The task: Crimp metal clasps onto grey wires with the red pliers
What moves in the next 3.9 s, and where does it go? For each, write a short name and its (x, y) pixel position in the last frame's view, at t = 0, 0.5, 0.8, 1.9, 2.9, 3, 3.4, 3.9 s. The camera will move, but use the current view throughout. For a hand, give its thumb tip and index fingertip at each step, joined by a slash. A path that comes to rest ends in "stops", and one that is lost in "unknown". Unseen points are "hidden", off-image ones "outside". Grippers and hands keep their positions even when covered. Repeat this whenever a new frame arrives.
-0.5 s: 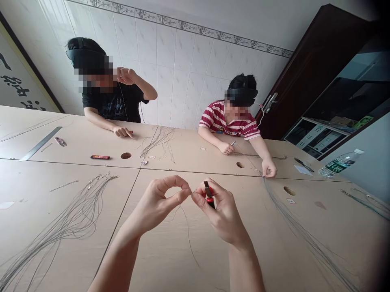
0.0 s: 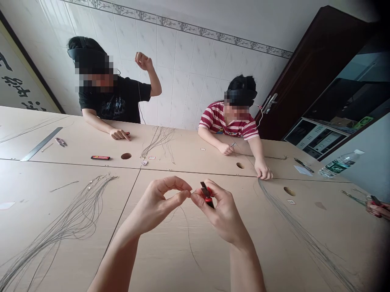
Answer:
left hand: (188, 190)/(191, 195) (188, 193)/(188, 201) (187, 193)/(188, 200) (188, 188)/(188, 193) (190, 184)/(189, 193) (191, 181)/(190, 191) (191, 179)/(191, 186) (192, 183)/(191, 192)
right hand: (193, 192)/(204, 202) (193, 193)/(203, 204) (194, 194)/(201, 205) (194, 190)/(199, 200) (195, 187)/(196, 199) (195, 184)/(195, 197) (196, 182)/(195, 192) (200, 183)/(203, 197)

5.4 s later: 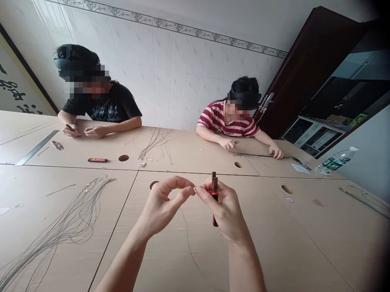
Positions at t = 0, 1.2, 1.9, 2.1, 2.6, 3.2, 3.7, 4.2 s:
left hand: (191, 187)/(194, 192) (189, 187)/(190, 189) (188, 186)/(187, 196) (187, 185)/(186, 195) (188, 188)/(190, 194) (188, 188)/(187, 195) stops

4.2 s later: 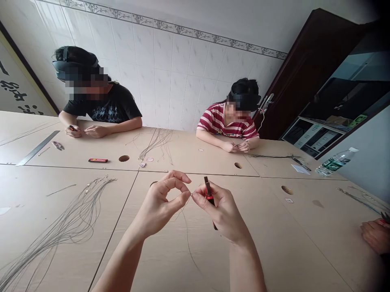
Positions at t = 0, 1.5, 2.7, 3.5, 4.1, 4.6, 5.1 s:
red and black pliers: (210, 196) (200, 198) (231, 189) (234, 188) (215, 189) (216, 189) (209, 191)
thin grey wire: (186, 229) (164, 192) (190, 217) (187, 219) (198, 217) (203, 223) (195, 216)
right hand: (194, 193)/(199, 202) (184, 194)/(189, 204) (217, 180)/(218, 192) (222, 177)/(222, 186) (202, 180)/(202, 190) (204, 179)/(205, 190) (196, 181)/(198, 191)

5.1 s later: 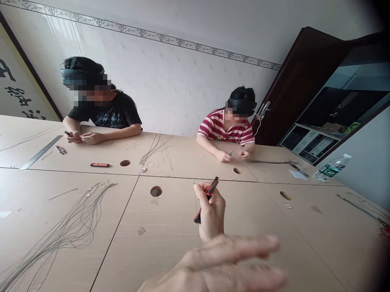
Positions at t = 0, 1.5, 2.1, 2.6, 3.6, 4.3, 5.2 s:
red and black pliers: (208, 195) (202, 198) (201, 198) (200, 198) (200, 198) (206, 196) (200, 196)
thin grey wire: (195, 219) (167, 233) (164, 238) (161, 238) (160, 242) (160, 242) (165, 242)
left hand: outside/(260, 272) (182, 186)/(180, 196) (181, 187)/(179, 196) (180, 185)/(178, 197) (178, 187)/(177, 196) (179, 185)/(177, 195) (181, 183)/(180, 194)
right hand: (196, 185)/(198, 195) (191, 190)/(192, 201) (188, 190)/(190, 198) (189, 190)/(189, 197) (189, 191)/(191, 197) (195, 188)/(192, 191) (188, 189)/(190, 197)

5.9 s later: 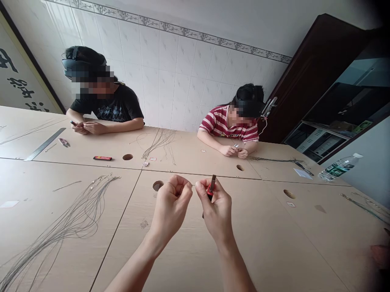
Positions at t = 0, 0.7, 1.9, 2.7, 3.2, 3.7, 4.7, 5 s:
thin grey wire: (172, 238) (174, 230) (183, 215) stops
left hand: (190, 185)/(187, 194) (191, 182)/(191, 183) (193, 184)/(191, 194) (195, 186)/(193, 196) (188, 183)/(188, 193) (189, 187)/(187, 188) (189, 187)/(189, 196) (189, 187)/(188, 197)
right hand: (199, 184)/(198, 190) (198, 185)/(201, 195) (200, 188)/(203, 197) (201, 190)/(203, 196) (202, 190)/(203, 197) stops

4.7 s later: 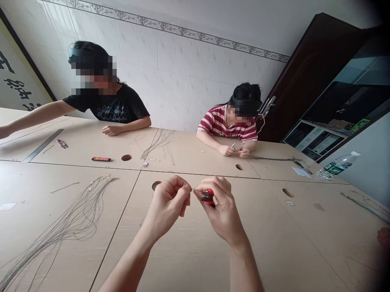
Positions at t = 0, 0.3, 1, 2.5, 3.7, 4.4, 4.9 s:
red and black pliers: (208, 197) (207, 197) (208, 185) (191, 191) (195, 185) (198, 184) (198, 184)
thin grey wire: (181, 216) (181, 216) (172, 208) (174, 209) (180, 211) stops
left hand: (187, 187)/(187, 196) (188, 187)/(186, 197) (176, 178)/(176, 188) (179, 182)/(178, 189) (186, 184)/(185, 192) (187, 186)/(193, 192) (185, 188)/(194, 191)
right hand: (201, 193)/(197, 197) (201, 193)/(197, 198) (211, 174)/(204, 175) (189, 206)/(186, 181) (190, 197)/(190, 197) (194, 196)/(189, 193) (196, 198)/(192, 193)

